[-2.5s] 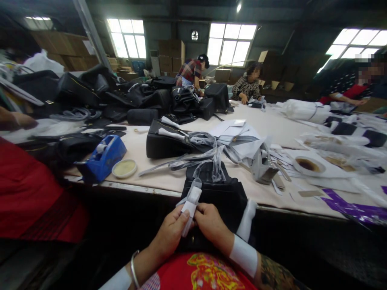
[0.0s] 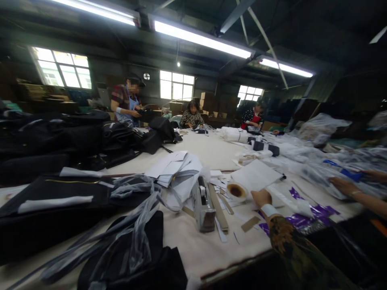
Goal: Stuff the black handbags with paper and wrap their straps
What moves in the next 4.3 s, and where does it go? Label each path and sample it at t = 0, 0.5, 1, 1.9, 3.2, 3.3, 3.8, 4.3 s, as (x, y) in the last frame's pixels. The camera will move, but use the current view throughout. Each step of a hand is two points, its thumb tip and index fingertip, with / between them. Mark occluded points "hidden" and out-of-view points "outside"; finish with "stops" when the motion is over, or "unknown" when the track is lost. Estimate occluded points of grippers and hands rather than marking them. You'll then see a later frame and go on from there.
white foam sheet: hidden (278, 179) (190, 246) outside outside outside outside outside

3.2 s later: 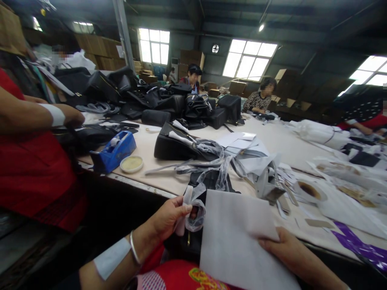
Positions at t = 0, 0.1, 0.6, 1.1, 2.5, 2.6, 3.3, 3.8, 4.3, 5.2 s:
white foam sheet: (241, 240) (243, 242) (214, 229) (214, 234) (214, 232) (212, 233) (213, 214) (202, 218) (203, 231) (212, 232)
coiled strap with white wrapping: (191, 212) (192, 212) (189, 217) (189, 218) (192, 217) (192, 218) (197, 205) (189, 206) (191, 218) (191, 218)
left hand: (194, 208)/(196, 204) (194, 207)/(196, 204) (189, 205)/(190, 211) (179, 222)/(178, 229) (182, 217)/(182, 223) (181, 216)/(182, 221) (180, 211)/(180, 214) (174, 213)/(171, 214) (184, 197)/(179, 203) (187, 200)/(183, 204)
right hand: (258, 243)/(254, 244) (259, 242)/(254, 241) (230, 227)/(227, 227) (228, 231)/(230, 230) (232, 230)/(242, 220) (230, 232)/(239, 215) (172, 238)/(171, 238) (177, 241)/(170, 237) (232, 214)/(239, 210) (239, 210)/(240, 212)

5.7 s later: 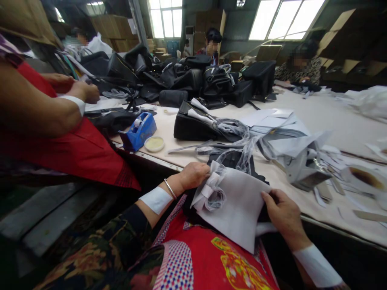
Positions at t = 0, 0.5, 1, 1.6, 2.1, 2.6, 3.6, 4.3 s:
black handbag: (233, 165) (233, 165) (241, 203) (252, 228) (269, 179) (275, 190) (251, 203) (243, 191)
white foam sheet: (231, 205) (229, 204) (228, 201) (223, 185) (226, 193) (227, 193) (230, 187) hidden
coiled strap with white wrapping: (212, 192) (212, 192) (212, 192) (198, 172) stops
white foam-wrapped strap end: (265, 229) (265, 229) (265, 229) (286, 212) (266, 203) (268, 219) (251, 205) (254, 246)
left hand: (210, 176)/(205, 177) (209, 170)/(205, 173) (203, 191)/(196, 180) (199, 178)/(192, 169) (242, 189)/(245, 167) (248, 199)/(253, 177) (237, 225)/(236, 225) unknown
right hand: (263, 193)/(266, 197) (263, 192)/(264, 196) (268, 226)/(257, 225) (280, 210)/(264, 209) (255, 199)/(250, 201) (259, 222)/(262, 212) (257, 215)/(251, 210) (245, 244)/(235, 224)

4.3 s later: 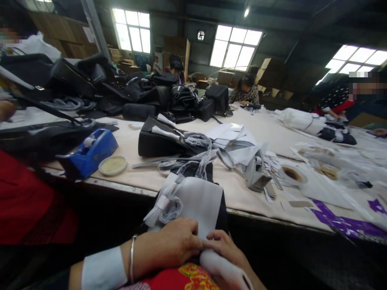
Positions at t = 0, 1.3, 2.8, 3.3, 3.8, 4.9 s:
black handbag: (203, 213) hidden (188, 220) stops
long black strap in plastic sleeve: (204, 161) (204, 161) (204, 155) (204, 158) (204, 161) (240, 120)
white foam-wrapped strap end: (221, 268) hidden hidden hidden hidden (213, 207)

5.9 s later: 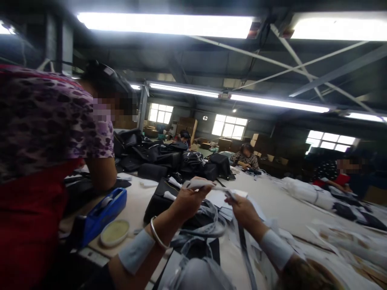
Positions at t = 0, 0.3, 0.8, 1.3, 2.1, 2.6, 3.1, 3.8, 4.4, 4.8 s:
long black strap in plastic sleeve: (218, 192) (215, 204) (230, 225) (223, 209) (217, 232) (219, 244) (225, 250) (208, 222) (217, 236) (222, 235)
left hand: (212, 184)/(214, 186) (210, 205)/(212, 191) (222, 203)/(233, 223) (217, 162)/(220, 163) (219, 217)/(222, 222) (206, 188)/(210, 191) (212, 177)/(217, 183) (218, 241)/(219, 245) (218, 260)/(211, 267) (219, 272)/(215, 289)
right hand: (228, 199)/(224, 200) (227, 193)/(225, 196) (229, 221)/(234, 234) outside (223, 253)/(220, 270) outside outside (237, 263)/(228, 273) (224, 279)/(220, 286) (226, 276)/(222, 278)

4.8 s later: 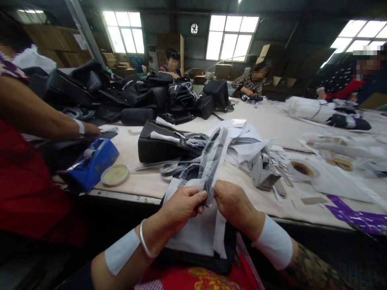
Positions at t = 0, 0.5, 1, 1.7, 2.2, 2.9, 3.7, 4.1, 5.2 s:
long black strap in plastic sleeve: (213, 163) (212, 169) (207, 170) (210, 177) (208, 182) (213, 188) (211, 197) (204, 193) (208, 197)
left hand: (209, 192)/(206, 203) (213, 206)/(210, 217) (210, 201)/(208, 207) (210, 203)/(208, 211) (211, 203)/(207, 215) (216, 220)/(219, 219) (214, 221)/(217, 223) (214, 203)/(214, 205) (210, 199)/(214, 205)
right hand: (217, 192)/(213, 193) (210, 200)/(216, 211) (209, 207)/(212, 212) (208, 216)/(209, 216) (208, 210)/(207, 214) (214, 205)/(214, 213) unknown

